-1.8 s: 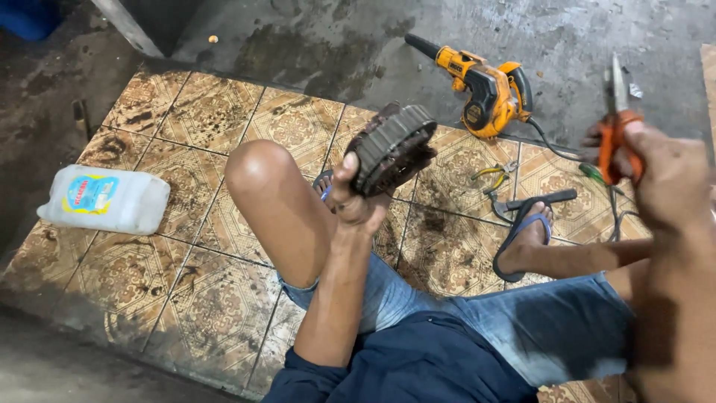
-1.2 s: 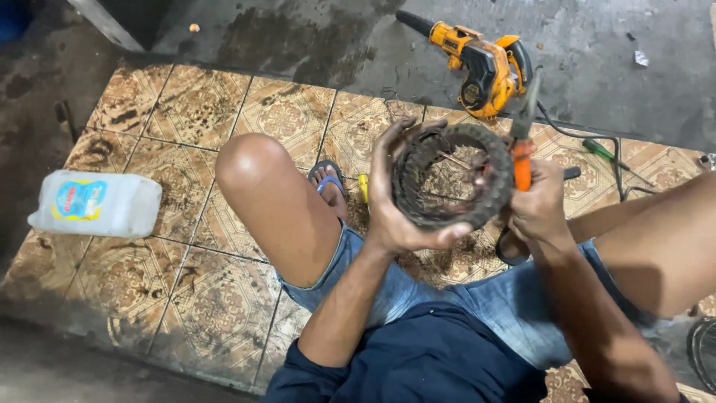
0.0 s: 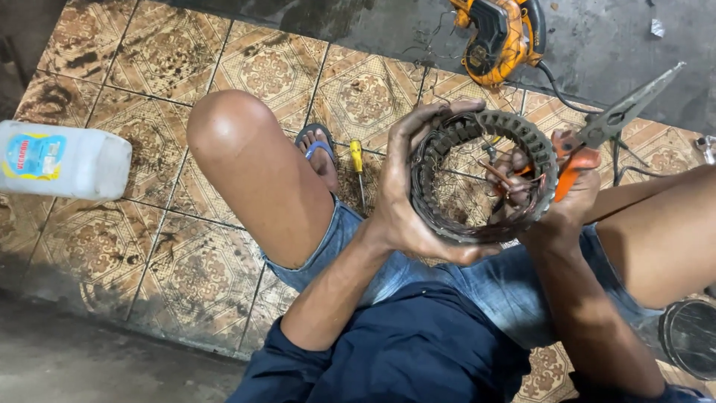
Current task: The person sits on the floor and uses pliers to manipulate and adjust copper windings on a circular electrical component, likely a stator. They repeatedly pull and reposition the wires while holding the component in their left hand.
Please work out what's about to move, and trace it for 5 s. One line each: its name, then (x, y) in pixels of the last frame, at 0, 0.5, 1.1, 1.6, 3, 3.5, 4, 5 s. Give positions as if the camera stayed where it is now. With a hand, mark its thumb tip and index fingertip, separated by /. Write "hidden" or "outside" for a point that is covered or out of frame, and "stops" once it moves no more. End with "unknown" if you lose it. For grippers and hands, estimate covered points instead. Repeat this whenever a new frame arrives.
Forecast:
ring-shaped stator with copper windings: (483, 176) (484, 201) (494, 215) (495, 222) (445, 143) (566, 221) (507, 244) (513, 206)
orange-handled needle-nose pliers: (582, 146) (602, 164) (620, 174) (607, 191) (649, 116) outside (631, 306) (646, 241)
left hand: (488, 242)/(439, 108) (485, 276)/(430, 134) (487, 291)/(432, 148) (479, 294)/(446, 150) (406, 181)/(401, 99) (534, 350)/(566, 67) (435, 341)/(458, 138) (484, 314)/(461, 87)
right hand: (565, 153)/(547, 150) (523, 192)/(548, 162) (578, 190)/(595, 162) (542, 221)/(557, 184) (583, 138)/(601, 125) (601, 287)/(667, 276) (599, 207)/(535, 232) (554, 283)/(621, 171)

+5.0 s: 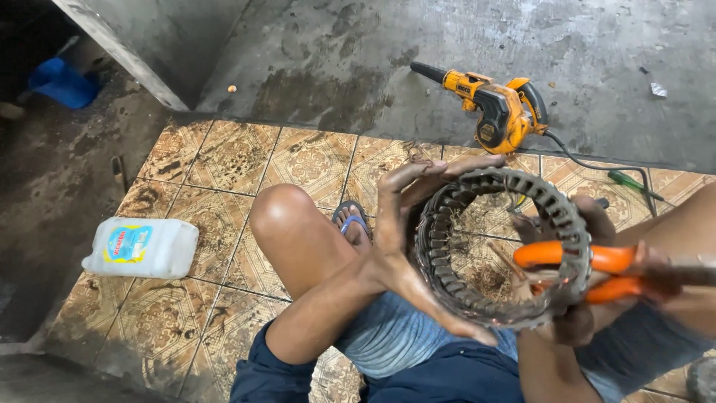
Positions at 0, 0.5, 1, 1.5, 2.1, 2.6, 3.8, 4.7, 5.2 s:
ring-shaped stator with copper windings: (501, 247) (487, 221) (491, 236) (503, 237) (503, 235) (490, 229) (457, 158) (459, 163) (462, 148)
orange-handled needle-nose pliers: (632, 272) (583, 198) (599, 224) (631, 232) (630, 225) (616, 215) (515, 219) (525, 208) (534, 223)
left hand: (489, 338)/(430, 168) (503, 299)/(434, 148) (494, 314)/(425, 161) (494, 334)/(439, 152) (502, 313)/(443, 153) (487, 300)/(435, 147) (431, 177)/(421, 136) (434, 180)/(424, 137) (428, 151)/(463, 140)
right hand: (565, 319)/(593, 215) (571, 266)/(605, 203) (563, 270)/(588, 208) (590, 277)/(617, 215) (595, 264)/(605, 207) (596, 255)/(588, 225) (508, 233)/(534, 226) (517, 223)/(532, 257) (548, 235)/(536, 265)

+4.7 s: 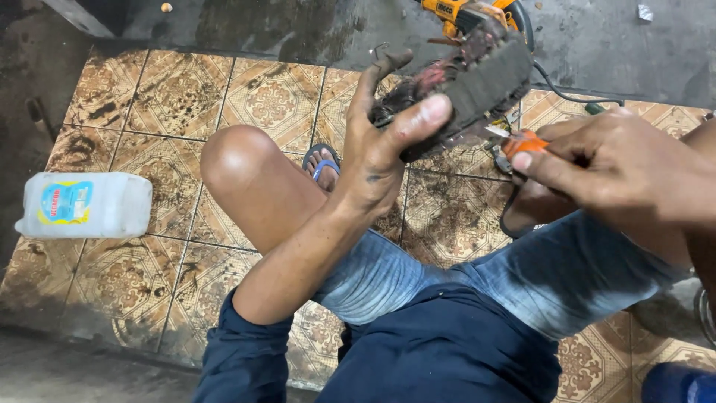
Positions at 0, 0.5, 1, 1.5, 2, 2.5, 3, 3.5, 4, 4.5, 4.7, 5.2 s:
ring-shaped stator with copper windings: (459, 91) (465, 68) (470, 78) (469, 81) (480, 94) (480, 91) (468, 78) (470, 79) (472, 79) (471, 79) (467, 78) (472, 85)
orange-handled needle-nose pliers: (524, 146) (533, 163) (540, 172) (548, 164) (547, 167) (512, 158) (537, 161) (511, 153) (512, 155) (528, 140) (527, 153) (512, 152)
left hand: (431, 112)/(412, 58) (425, 72)/(463, 59) (436, 100)/(424, 49) (439, 103)/(426, 48) (454, 117)/(433, 50) (455, 114)/(433, 54) (437, 83)/(465, 64) (437, 89)/(441, 64) (442, 85)/(463, 65) (437, 88)/(457, 69) (433, 85)/(455, 64) (448, 108)/(428, 56)
right hand: (515, 164)/(526, 200) (549, 176)/(531, 209) (540, 199)/(537, 183) (544, 187)/(550, 175) (537, 193)/(553, 181) (502, 183)/(528, 185) (544, 172)/(529, 195) (505, 182)/(521, 169) (505, 188)/(528, 164) (519, 169)/(521, 161) (523, 179)/(524, 170) (504, 183)/(522, 178)

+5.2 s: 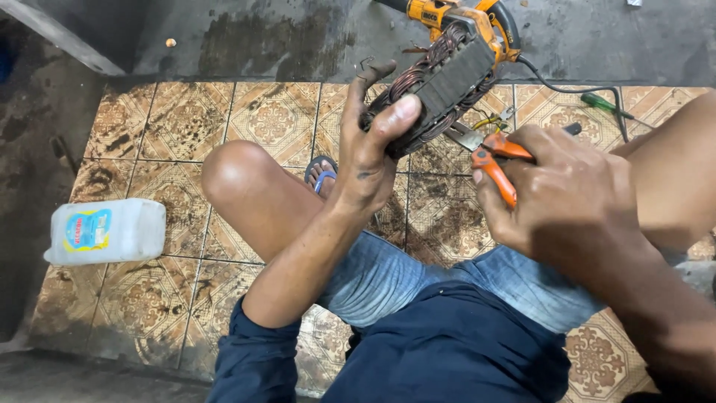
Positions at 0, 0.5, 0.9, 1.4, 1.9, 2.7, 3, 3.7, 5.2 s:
ring-shaped stator with copper windings: (432, 90) (428, 90) (427, 87) (428, 85) (430, 85) (425, 82) (423, 81) (437, 81) (452, 100)
orange-handled needle-nose pliers: (484, 149) (503, 157) (506, 164) (517, 161) (512, 147) (493, 140) (498, 142) (515, 159) (485, 166)
left hand: (406, 113)/(393, 66) (396, 106)/(395, 67) (400, 100)/(394, 64) (397, 98)/(392, 70) (398, 99)/(397, 70) (394, 87)/(400, 80) (383, 80)/(418, 69) (409, 102)/(397, 60) (430, 121)/(410, 64)
right hand: (478, 179)/(498, 173) (501, 173)/(506, 194) (506, 186)/(520, 223) (526, 170)/(541, 216) (509, 169)/(511, 174) (484, 163)/(507, 163) (497, 165)/(502, 172) (532, 181)/(513, 192) (499, 171)/(476, 183)

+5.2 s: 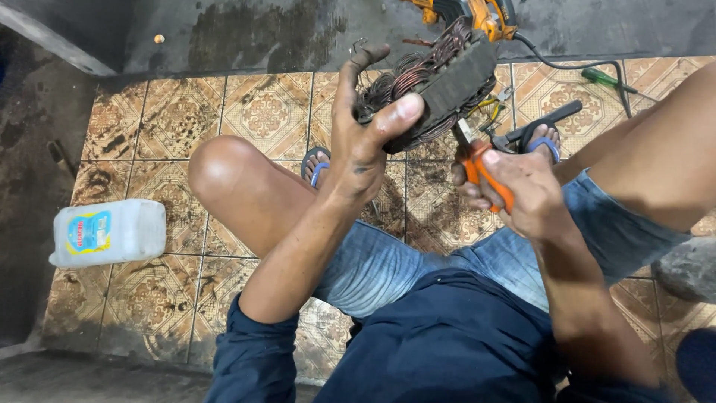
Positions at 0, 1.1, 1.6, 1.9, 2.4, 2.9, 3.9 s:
orange-handled needle-nose pliers: (472, 153) (473, 162) (462, 178) (474, 165) (477, 164) (466, 174) (470, 175)
left hand: (404, 111)/(386, 51) (403, 108)/(393, 55) (398, 101)/(391, 68) (402, 103)/(403, 59) stops
right hand: (486, 158)/(464, 171) (490, 164)/(460, 181) (476, 183)/(442, 185) (503, 169)/(453, 177) (504, 167)/(488, 170) (491, 180)/(455, 189) (491, 176)/(456, 187)

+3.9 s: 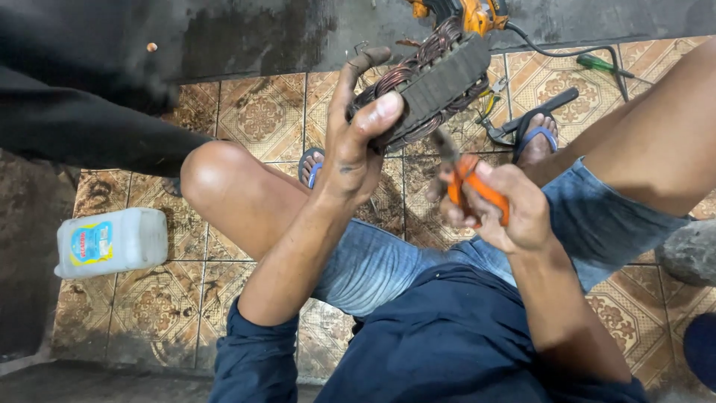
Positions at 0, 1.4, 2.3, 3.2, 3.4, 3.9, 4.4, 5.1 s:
ring-shaped stator with copper windings: (425, 86) (412, 74) (408, 75) (427, 102) (443, 121) (442, 127) (442, 144) (450, 161)
orange-handled needle-nose pliers: (460, 168) (458, 170) (462, 158) (460, 160) (460, 155) (457, 161) (465, 165) (463, 182)
left hand: (391, 107)/(385, 54) (369, 94)/(372, 54) (370, 94)/(365, 58) (447, 158)/(357, 49) (470, 188)/(373, 63) (464, 191)/(369, 66) (458, 217)/(375, 70) (454, 241)/(381, 82)
right hand: (481, 169)/(446, 181) (485, 177)/(441, 174) (479, 167)/(473, 209) (463, 178)/(459, 212) (465, 181)/(440, 169) (465, 184)/(478, 220) (489, 187)/(467, 195) (475, 198)/(454, 157)

